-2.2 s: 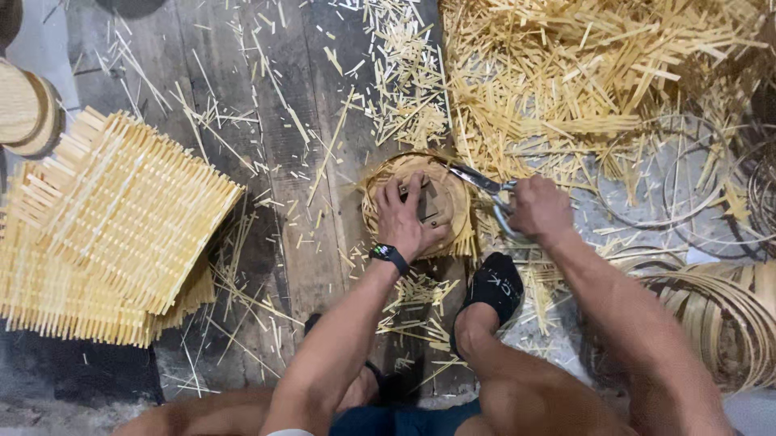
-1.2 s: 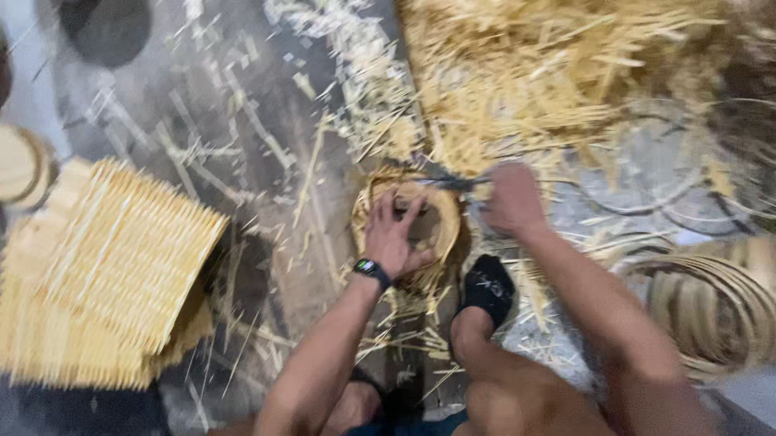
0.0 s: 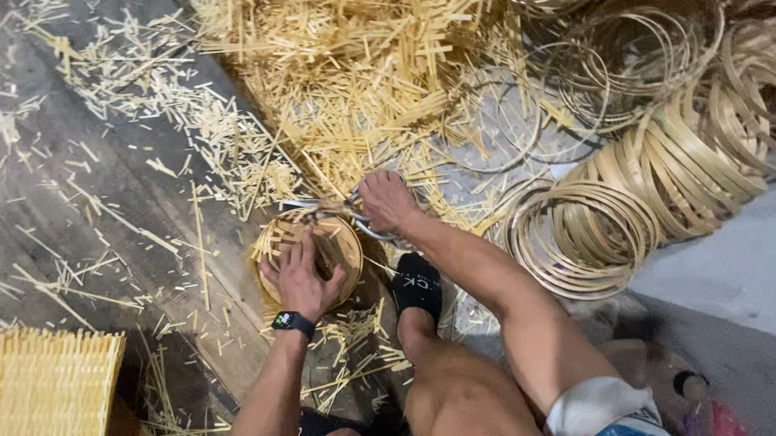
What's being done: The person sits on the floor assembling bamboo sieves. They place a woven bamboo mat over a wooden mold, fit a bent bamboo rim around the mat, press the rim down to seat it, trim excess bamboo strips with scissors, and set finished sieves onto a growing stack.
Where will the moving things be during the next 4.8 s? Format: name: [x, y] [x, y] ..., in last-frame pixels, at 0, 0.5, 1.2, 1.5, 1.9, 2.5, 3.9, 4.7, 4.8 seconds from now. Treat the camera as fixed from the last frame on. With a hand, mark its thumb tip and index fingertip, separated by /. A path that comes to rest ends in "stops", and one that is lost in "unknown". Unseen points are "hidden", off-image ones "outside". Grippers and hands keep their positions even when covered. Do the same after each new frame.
large metal scissors: [337, 208] [352, 198] [348, 200] [343, 199] [349, 201] [352, 193] [383, 154] stops
round wooden mold: [313, 257] [297, 252] [301, 248] [312, 246] [310, 248] [307, 255] [334, 263] [329, 256] [327, 256]
round woven bamboo sieve: [308, 259] [294, 252] [299, 247] [311, 247] [309, 249] [307, 256] [333, 262] [329, 256] [327, 256]
left hand: [342, 271]/[306, 227] [338, 264]/[289, 225] [336, 262]/[298, 214] [333, 257]/[281, 222] [324, 277]/[303, 217] [341, 271]/[317, 228] [313, 214]/[308, 214] [284, 262]/[276, 265] [278, 261]/[270, 263]
right hand: [377, 211]/[379, 187] [368, 206]/[369, 189] [371, 193]/[381, 184] [366, 201]/[372, 169] [372, 192]/[375, 172] [372, 198]/[379, 176] [362, 230]/[367, 228] [374, 241]/[379, 240] [372, 239]/[377, 239]

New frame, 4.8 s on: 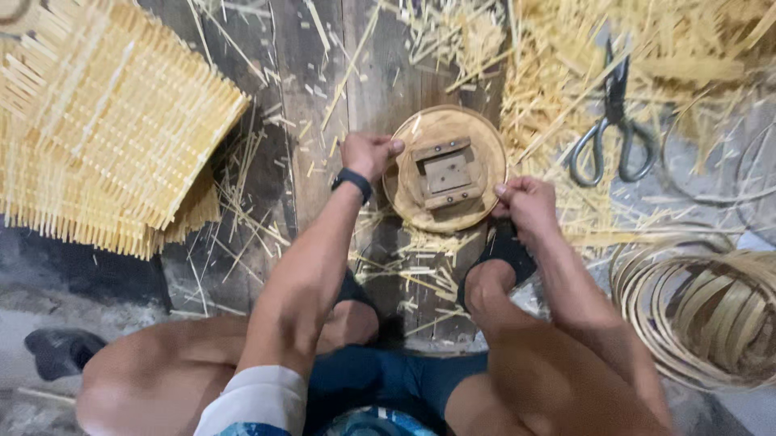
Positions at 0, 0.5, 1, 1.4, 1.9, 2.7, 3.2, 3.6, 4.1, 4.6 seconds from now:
round wooden mold: [444, 170] [441, 154] [478, 151] [482, 136] [507, 171] [448, 156] [443, 129] [443, 123] hidden hidden
round woven bamboo sieve: [444, 170] [448, 155] [478, 150] [475, 123] [382, 130] hidden hidden hidden hidden hidden
woven bamboo mat: [136, 111] [136, 111] [136, 111] [136, 111] [136, 111] [136, 111] [136, 111] [107, 79] [443, 127] [429, 142]
left hand: [398, 141]/[388, 137] [417, 197]/[420, 195] [433, 184]/[427, 149] [459, 127]/[456, 106] [338, 135]/[339, 141] [434, 124]/[428, 119] [328, 121]/[295, 79] [182, 117]/[153, 89] [446, 231]/[454, 203] [368, 151]/[358, 143]
right hand: [497, 184]/[501, 188] [483, 192]/[483, 195] [474, 181]/[505, 145] [471, 166]/[508, 138] [545, 197]/[550, 149] [524, 146]/[481, 127] [489, 136]/[486, 137] [499, 147]/[495, 150] [504, 145]/[511, 135] [509, 151]/[526, 138]

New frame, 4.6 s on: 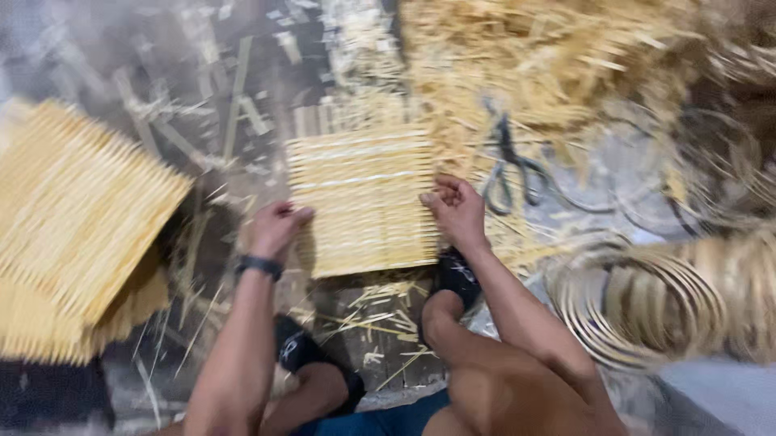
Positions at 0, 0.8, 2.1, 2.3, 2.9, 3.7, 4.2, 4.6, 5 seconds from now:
woven bamboo mat: [363, 196] [361, 186] [361, 186] [361, 186] [361, 186] [361, 186] [361, 186] [361, 186] [363, 159]
thin bamboo rim hoop: hidden [487, 226] [340, 200] [366, 209] [371, 181] [373, 185] [378, 182] [377, 179] [376, 176]
left hand: [310, 213]/[301, 208] [363, 155]/[388, 141] [239, 168]/[267, 161] [261, 168]/[278, 181] [304, 177]/[304, 175] [316, 179]/[313, 181] [322, 177]/[316, 181] [322, 167]/[312, 163] [365, 124]/[370, 121]
right hand: [431, 193]/[442, 180] [615, 217]/[596, 220] [396, 198]/[395, 179] [438, 119]/[417, 154] [427, 163]/[432, 154] [425, 165]/[431, 157] [428, 166]/[436, 156] [417, 164]/[429, 146] [353, 244]/[342, 200]

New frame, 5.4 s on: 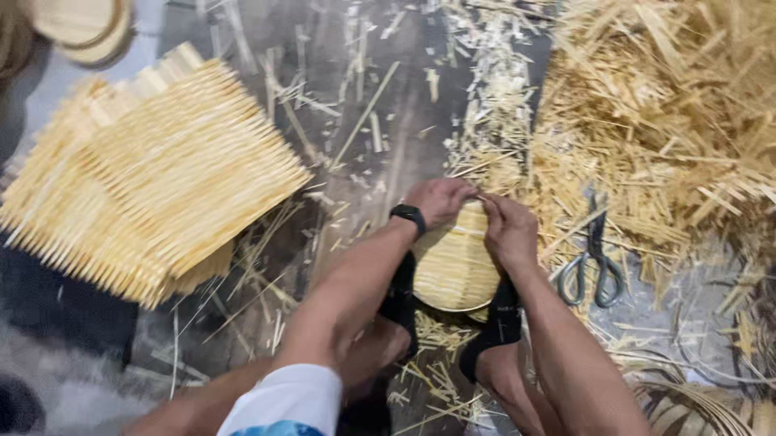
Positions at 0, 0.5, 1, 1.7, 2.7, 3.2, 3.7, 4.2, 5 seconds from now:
large metal scissors: [593, 252] [593, 252] [593, 252] [593, 252] [584, 311] [511, 261] [520, 260] [509, 250] [513, 252]
round wooden mold: hidden hidden hidden hidden [455, 248] [451, 257] [455, 270] [457, 268] [462, 271]
woven bamboo mat: [458, 252] [454, 259] [451, 259] [456, 261] [461, 254] [459, 264] [464, 276] stops
thin bamboo rim hoop: [458, 254] [451, 258] [448, 256] [449, 249] [454, 250] [452, 260] [453, 269] [455, 269] [459, 270]
left hand: [471, 190]/[470, 189] [466, 192]/[455, 192] [443, 187]/[433, 202] [453, 211]/[435, 208] [461, 285]/[482, 255] [470, 284]/[456, 226] [462, 294]/[469, 239] [461, 288]/[458, 231] [447, 288]/[485, 246]
right hand: [490, 199]/[488, 190] [486, 182]/[480, 202] [463, 195]/[475, 203] [555, 286]/[559, 278] [557, 327]/[566, 340] [525, 287]/[547, 280] [533, 264]/[546, 259] [527, 272]/[553, 259] [529, 277]/[550, 262]

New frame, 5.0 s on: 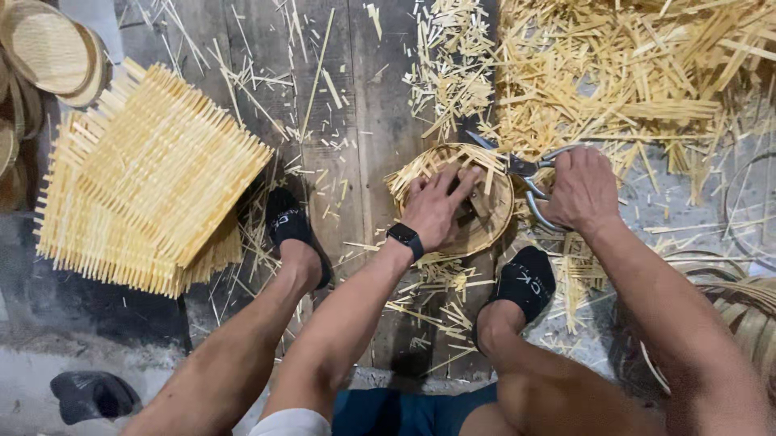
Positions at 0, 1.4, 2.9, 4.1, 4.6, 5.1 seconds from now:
large metal scissors: [524, 171] [542, 176] [527, 176] [530, 187] [525, 198] [515, 179]
left hand: [449, 222]/[476, 168] [465, 242]/[466, 172] [480, 242]/[485, 200] [472, 215]/[452, 181] [470, 206]/[438, 185] [470, 208]/[439, 183]
right hand: [543, 193]/[564, 170] [554, 177]/[568, 162] [558, 184]/[564, 180] [533, 209]/[563, 189] [534, 213]/[560, 194] [523, 196]/[552, 195]

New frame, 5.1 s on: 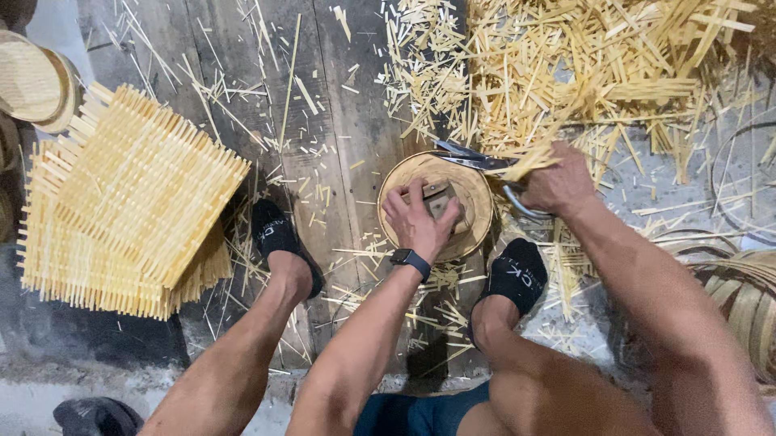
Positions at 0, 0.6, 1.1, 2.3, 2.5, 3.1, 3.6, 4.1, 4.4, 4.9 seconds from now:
large metal scissors: [497, 170] [577, 125] stops
round wooden mold: [434, 206] [442, 218] [440, 215] [443, 180] [469, 181] [455, 179] [457, 203] [522, 182] [512, 185] [527, 191]
woven bamboo mat: [434, 206] [442, 217] [440, 215] [436, 167] [457, 169] [436, 170] [414, 189] [372, 189] [372, 186] outside
thin bamboo rim hoop: [434, 206] [442, 217] [440, 215] [436, 167] [457, 169] [436, 170] [414, 189] [372, 189] [372, 186] outside
left hand: [456, 202]/[423, 179] [454, 162]/[445, 160] [407, 149]/[404, 150] [408, 214]/[406, 213] [450, 192]/[438, 159] [418, 172]/[428, 159] [368, 163]/[379, 180] [338, 218]/[324, 225] [390, 234]/[387, 238] [361, 96]/[361, 92]
right hand: [509, 185]/[538, 182] [497, 207]/[503, 195] [487, 215]/[492, 214] [493, 214]/[504, 184] [471, 209]/[496, 169] [460, 208]/[487, 169] [460, 232]/[488, 174] [551, 214]/[548, 164] [543, 216]/[540, 168] [554, 219]/[559, 170]

